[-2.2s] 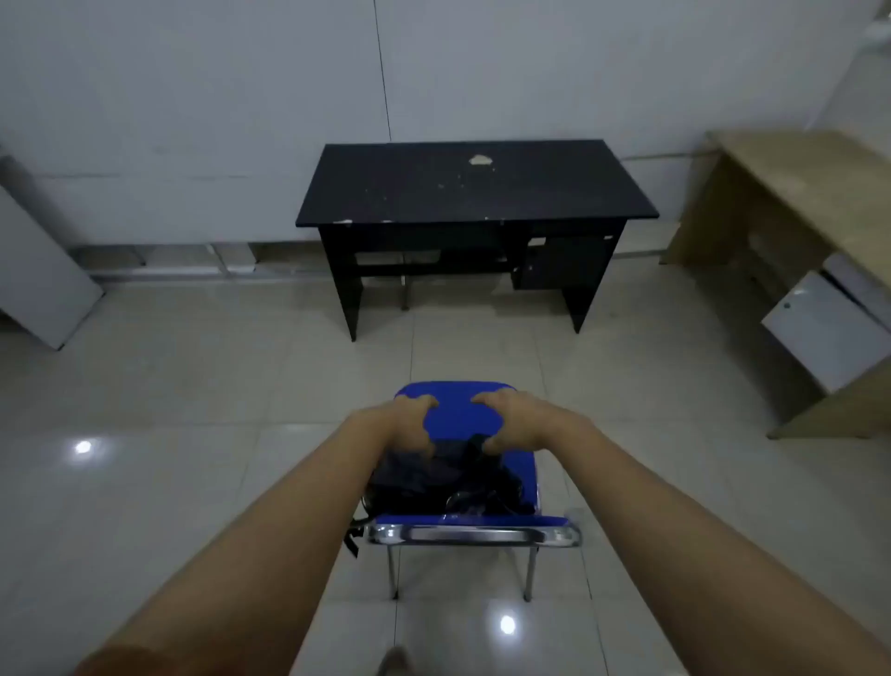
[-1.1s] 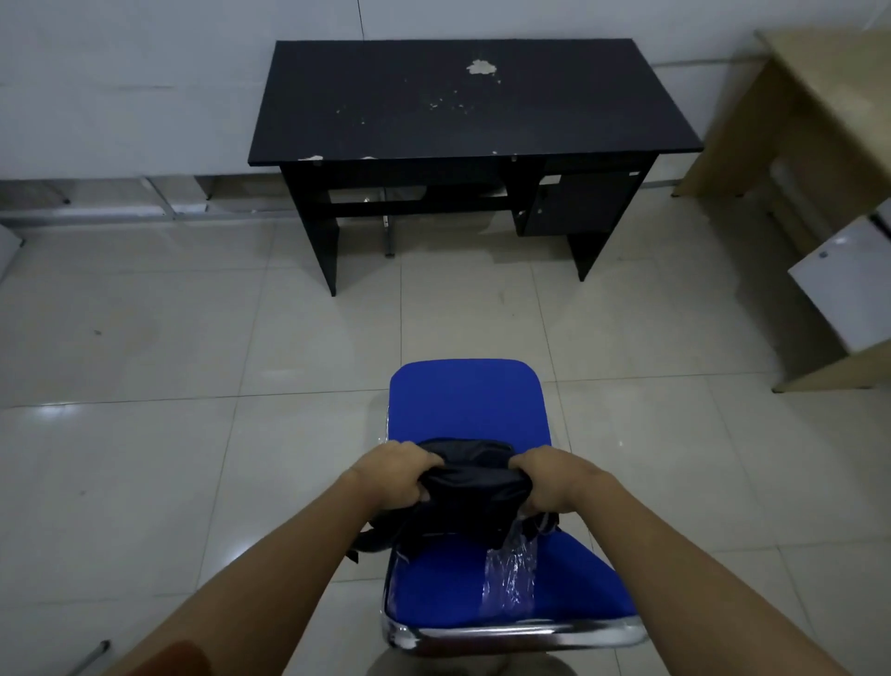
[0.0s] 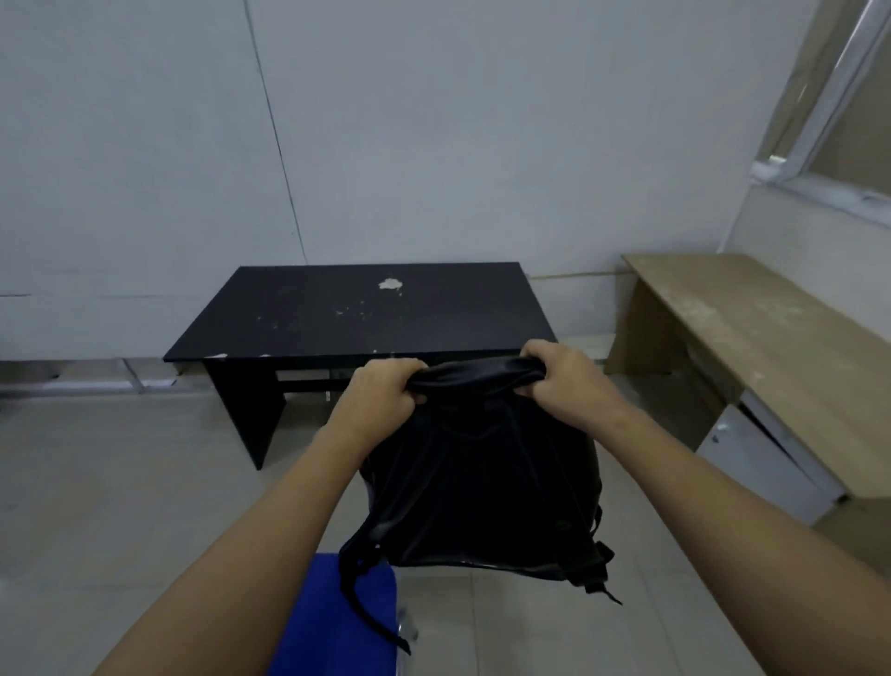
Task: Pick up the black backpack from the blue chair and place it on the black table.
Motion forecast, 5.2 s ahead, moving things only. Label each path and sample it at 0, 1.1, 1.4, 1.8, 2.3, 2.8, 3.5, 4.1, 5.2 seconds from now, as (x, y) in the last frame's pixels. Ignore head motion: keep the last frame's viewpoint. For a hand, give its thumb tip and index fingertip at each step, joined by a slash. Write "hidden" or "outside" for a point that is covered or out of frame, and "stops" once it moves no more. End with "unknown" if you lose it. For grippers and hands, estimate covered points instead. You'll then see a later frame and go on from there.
black backpack: (480, 471) (499, 238) (484, 209) (464, 216) (466, 214) (467, 223) (471, 212) (474, 223) (472, 227)
left hand: (411, 394)/(428, 382) (474, 193)/(476, 193) (466, 176)/(462, 179) (470, 174)/(461, 182) (472, 174)/(464, 184) (452, 188)/(453, 170) (444, 171)/(442, 174) (457, 179)/(452, 182) (435, 177)/(428, 164)
right hand: (519, 386)/(526, 377) (530, 184)/(525, 180) (503, 158)/(491, 154) (460, 160)/(449, 162) (464, 166)/(459, 166) (472, 184)/(471, 171) (479, 170)/(471, 161) (482, 178)/(482, 168) (477, 170)/(475, 162)

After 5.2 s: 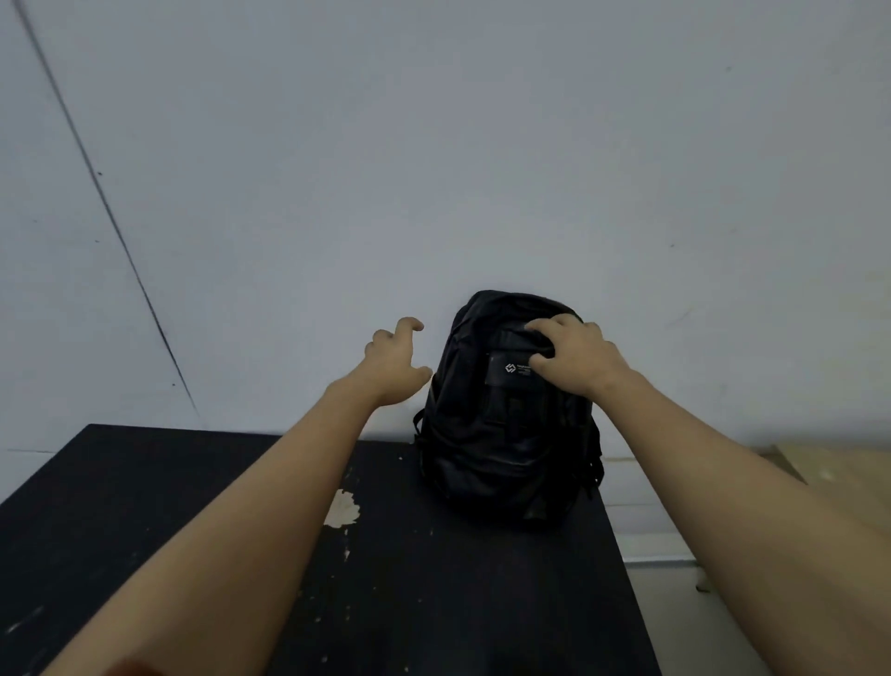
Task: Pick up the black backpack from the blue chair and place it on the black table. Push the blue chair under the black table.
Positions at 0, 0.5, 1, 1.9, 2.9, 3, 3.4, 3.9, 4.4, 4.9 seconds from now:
left hand: (427, 366)/(417, 326) (429, 556)/(425, 479) outside unknown
right hand: (534, 359)/(528, 326) (604, 505)/(574, 456) outside unknown

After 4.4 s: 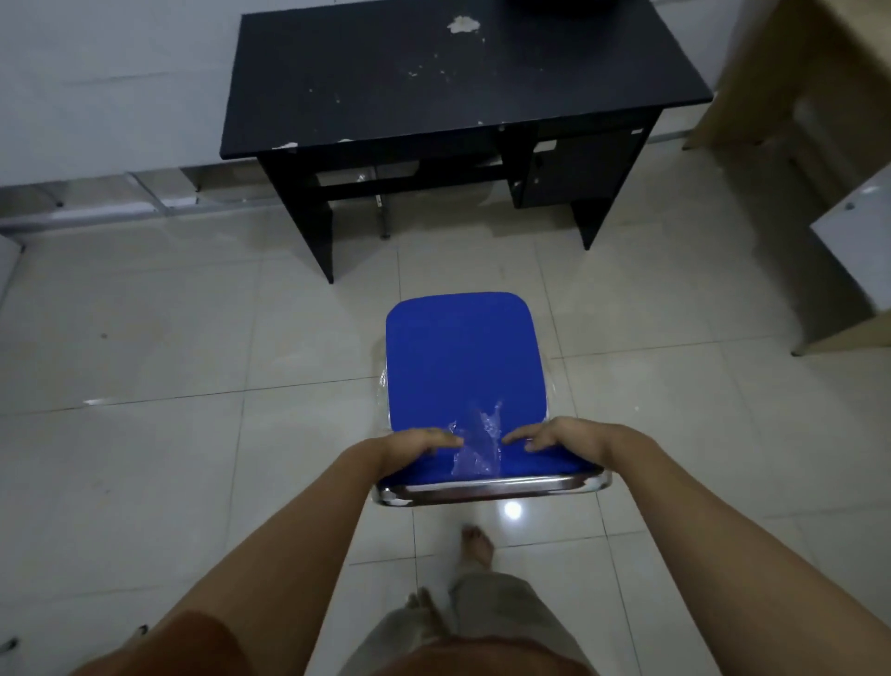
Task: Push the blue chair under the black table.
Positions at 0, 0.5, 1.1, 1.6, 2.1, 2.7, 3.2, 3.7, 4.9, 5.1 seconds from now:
blue chair with chrome frame: (471, 401) (473, 395) (485, 346) (475, 277) (463, 202) (487, 150) (476, 134) (461, 135) (453, 125) (454, 123)
left hand: (472, 454)/(457, 458) (423, 450)/(412, 467) (415, 383)/(405, 393) (411, 316)/(397, 324) (400, 233)/(400, 231) (421, 172)/(426, 183) (395, 152)/(397, 162) (385, 166)/(393, 175) (409, 132)/(419, 138) (408, 130)/(414, 133)
right hand: (531, 458)/(511, 457) (542, 443)/(560, 453) (552, 396)/(564, 407) (546, 319)/(560, 321) (541, 221)/(541, 237) (527, 169)/(529, 182) (502, 151)/(498, 169) (495, 157)/(491, 167) (519, 131)/(515, 149) (518, 130)/(514, 148)

